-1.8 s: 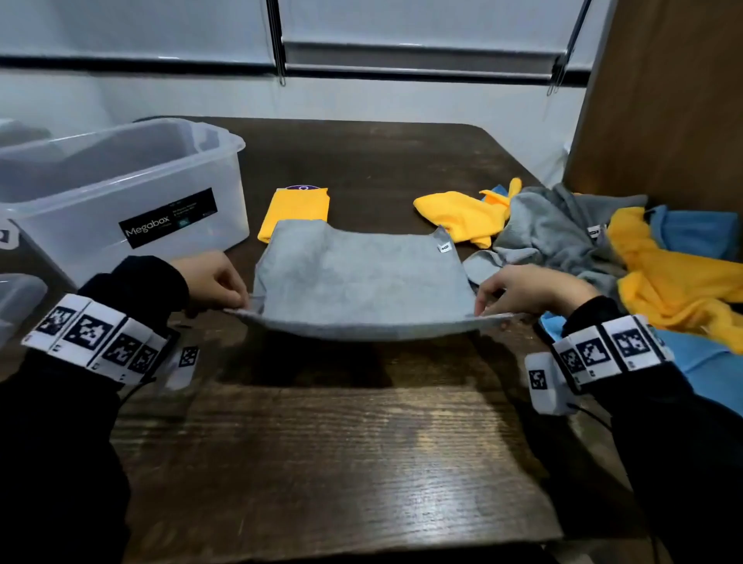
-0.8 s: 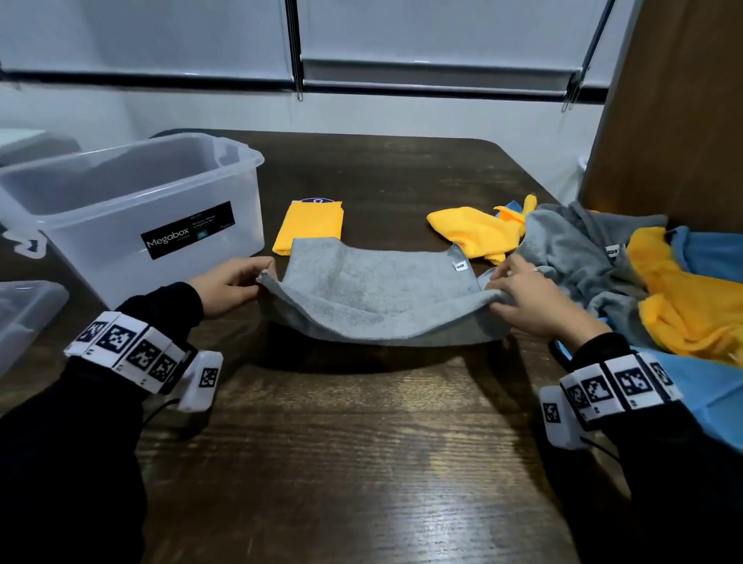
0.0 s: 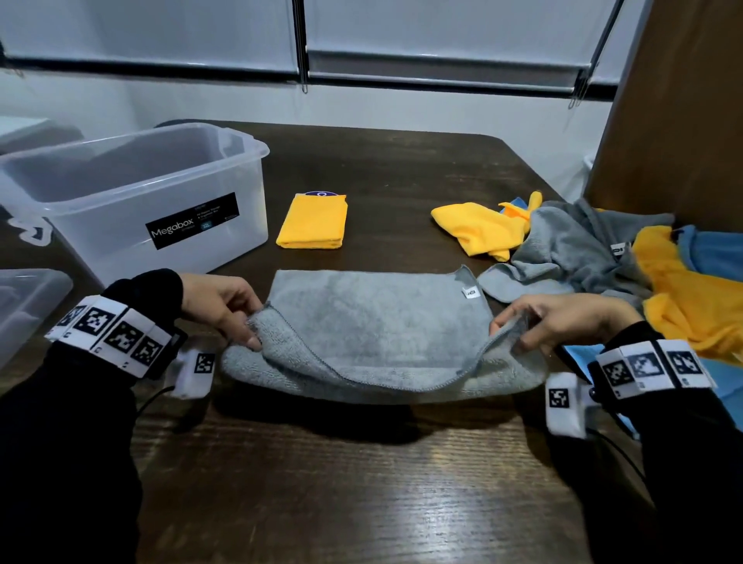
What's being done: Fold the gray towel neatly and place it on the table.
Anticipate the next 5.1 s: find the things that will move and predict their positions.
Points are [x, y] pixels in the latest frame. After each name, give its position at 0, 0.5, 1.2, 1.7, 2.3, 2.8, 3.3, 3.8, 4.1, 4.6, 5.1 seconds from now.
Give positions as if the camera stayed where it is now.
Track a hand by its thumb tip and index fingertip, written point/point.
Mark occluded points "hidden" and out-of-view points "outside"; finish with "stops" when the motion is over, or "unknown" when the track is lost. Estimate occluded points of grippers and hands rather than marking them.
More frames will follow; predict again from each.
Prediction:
gray towel: [377, 337] [378, 331] [377, 330] [373, 319] [371, 315] [371, 318] [371, 311] [378, 309] [375, 307] [362, 307] [340, 305]
left hand: [260, 358]/[263, 350] [276, 304]/[272, 304] [283, 316]/[261, 302] [273, 289]/[263, 275] [274, 277]/[264, 266] [296, 273]/[288, 271] [283, 257]/[282, 261] [332, 285]/[329, 276] [288, 295]/[261, 299] [295, 303]/[273, 312] [303, 278]/[287, 293]
right hand: [513, 368]/[493, 358] [472, 297]/[484, 301] [487, 329]/[496, 322] [473, 285]/[484, 280] [473, 274]/[485, 279] [459, 276]/[457, 268] [460, 268]/[476, 272] [454, 287]/[467, 295] [479, 304]/[500, 306] [435, 286]/[442, 274] [362, 301]/[368, 303]

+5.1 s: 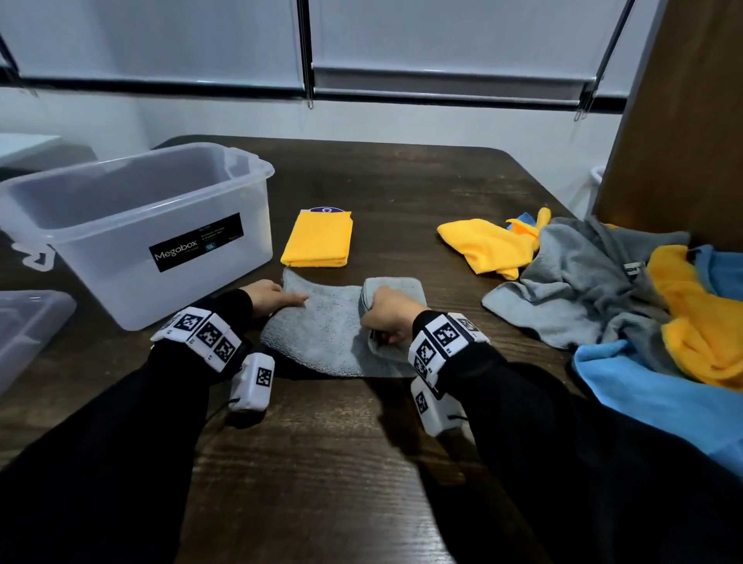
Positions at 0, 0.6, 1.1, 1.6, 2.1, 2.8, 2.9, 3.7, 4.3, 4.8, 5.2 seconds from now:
gray towel: [346, 328] [365, 330] [396, 331] [396, 327] [392, 325] [392, 330] [392, 329] [393, 330] [393, 329] [393, 329] [396, 302]
left hand: [308, 300]/[292, 315] [333, 281]/[315, 285] [412, 321]/[399, 317] [387, 297]/[395, 303] [382, 326]/[370, 288] [383, 360]/[366, 293] [384, 361]/[368, 293] [381, 354]/[374, 280] [371, 367]/[362, 284] [380, 301]/[351, 273] [374, 290]/[362, 263]
right hand: [368, 324]/[374, 326] [392, 297]/[385, 306] [423, 303]/[410, 313] [414, 303]/[415, 309] [413, 311]/[416, 310] [410, 326]/[408, 297] [410, 324]/[411, 293] [416, 367]/[397, 289] [424, 359]/[417, 279] [414, 322]/[425, 285] [417, 295]/[411, 276]

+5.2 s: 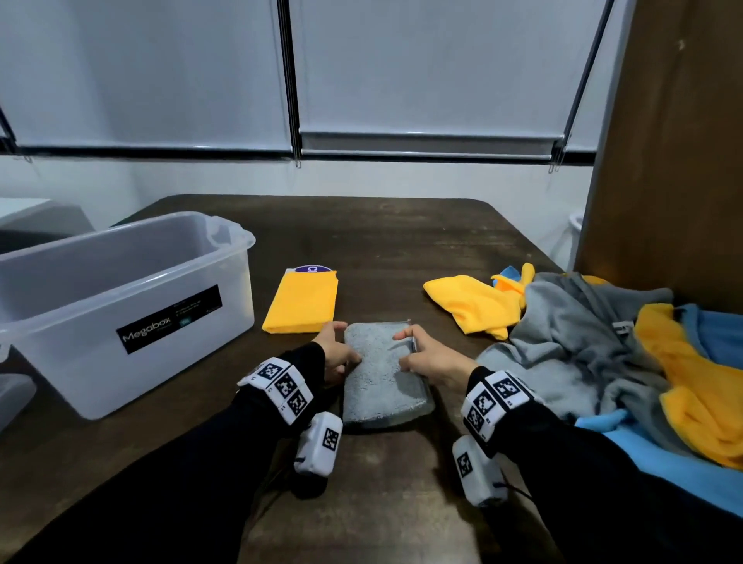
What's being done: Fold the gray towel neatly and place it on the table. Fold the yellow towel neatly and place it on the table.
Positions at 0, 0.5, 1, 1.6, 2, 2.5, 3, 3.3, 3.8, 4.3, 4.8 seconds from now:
gray towel: [382, 372] [380, 297] [381, 299] [382, 297] [380, 300] stops
yellow towel: [477, 302] [477, 302] [477, 302] [484, 297] [494, 287] [461, 277] [409, 418] [400, 433] [379, 433] [421, 407] [449, 401]
left hand: [358, 361]/[345, 330] [360, 300]/[361, 277] [362, 316]/[353, 297] [413, 336]/[406, 309] unknown
right hand: [403, 364]/[396, 343] [400, 297]/[404, 279] [398, 307]/[399, 294] [442, 305]/[440, 285] [486, 309]/[489, 297] [492, 260]/[480, 265] [420, 343]/[407, 360] [456, 348]/[457, 334] [395, 479]/[439, 450] [455, 313]/[455, 338] [461, 234]/[446, 258]

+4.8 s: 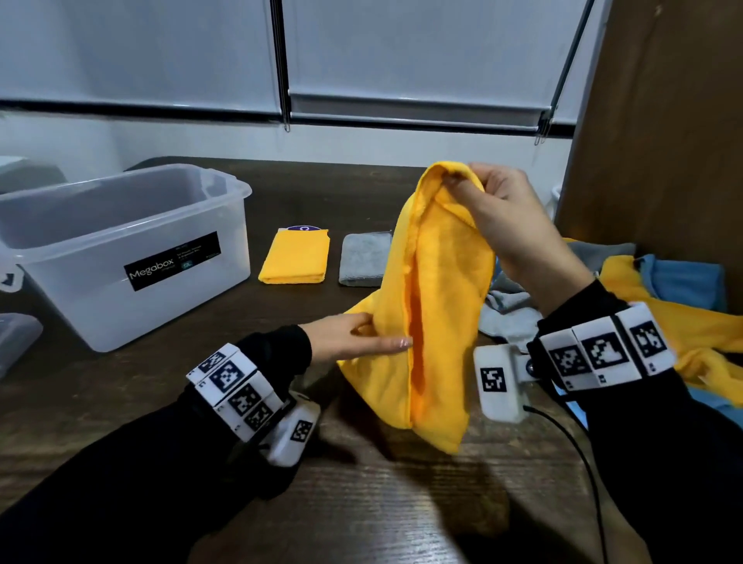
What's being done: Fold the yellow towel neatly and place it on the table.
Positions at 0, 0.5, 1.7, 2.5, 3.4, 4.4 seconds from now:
yellow towel: [432, 314] [413, 299] [368, 366] [364, 378] [355, 368] [365, 389]
left hand: [415, 341]/[392, 321] [333, 249]/[333, 262] [326, 363]/[325, 341] [286, 486]/[330, 374] [279, 422]/[258, 435] [248, 344]/[248, 358]
right hand: [446, 168]/[432, 192] [435, 207]/[451, 204] [438, 360]/[422, 335] [469, 435]/[420, 371] [444, 414]/[440, 414] [466, 347]/[468, 353]

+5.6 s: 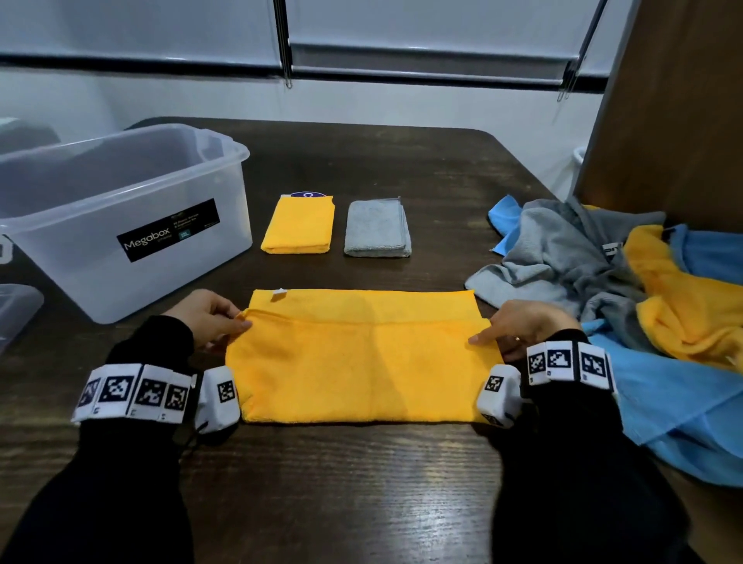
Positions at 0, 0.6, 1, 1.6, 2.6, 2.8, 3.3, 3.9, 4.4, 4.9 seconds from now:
yellow towel: [366, 358] [360, 344] [363, 341] [367, 339] [357, 341] [360, 341] [362, 344] [357, 343] [364, 342] [348, 344]
left hand: [251, 325]/[243, 331] [254, 308]/[241, 303] [256, 304]/[247, 297] [337, 322]/[331, 293] [272, 418]/[285, 311] [261, 389]/[264, 323] [245, 376]/[214, 386] [246, 372]/[231, 366] [265, 333]/[228, 341] [259, 321]/[232, 338]
right hand: [468, 347]/[495, 338] [468, 313]/[484, 311] [463, 309]/[480, 313] [406, 304]/[401, 279] [407, 385]/[407, 305] [437, 385]/[433, 302] [464, 382]/[469, 302] [464, 381]/[471, 303] [469, 349]/[497, 341] [429, 312]/[442, 304]

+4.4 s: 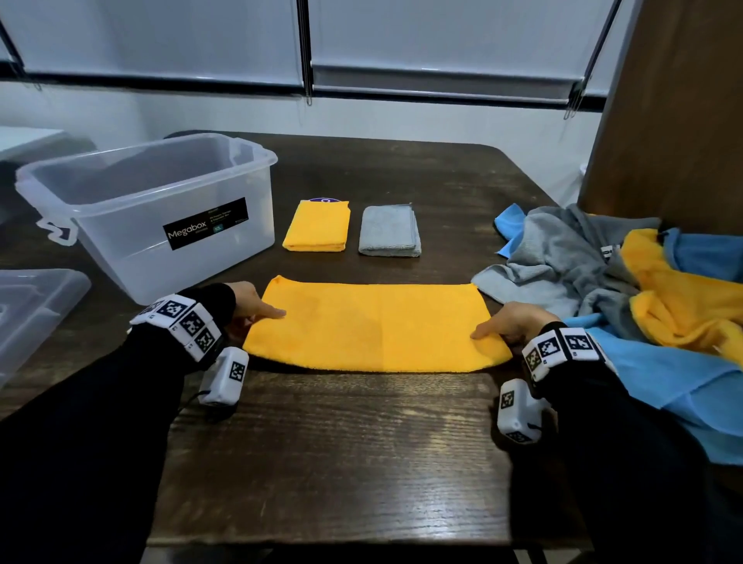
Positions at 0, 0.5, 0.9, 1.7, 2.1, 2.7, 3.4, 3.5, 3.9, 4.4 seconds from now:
yellow towel: [376, 327] [361, 326] [333, 324] [332, 324] [346, 323] [388, 326] [386, 318] stops
left hand: [286, 316]/[255, 321] [281, 306]/[258, 319] [287, 314]/[260, 318] [281, 309]/[266, 315] [311, 276]/[300, 280] [412, 313]/[400, 311] [425, 342]/[408, 329] [428, 346]/[403, 336] [425, 335]/[402, 342] [426, 351]/[408, 347]
right hand: [472, 339]/[499, 331] [436, 300]/[447, 292] [356, 327]/[358, 333] [334, 336]/[346, 284] [348, 366]/[358, 291] [428, 281]/[408, 297] [411, 290]/[414, 276] [413, 289]/[410, 274] [402, 282]/[401, 275] [409, 285]/[417, 278]

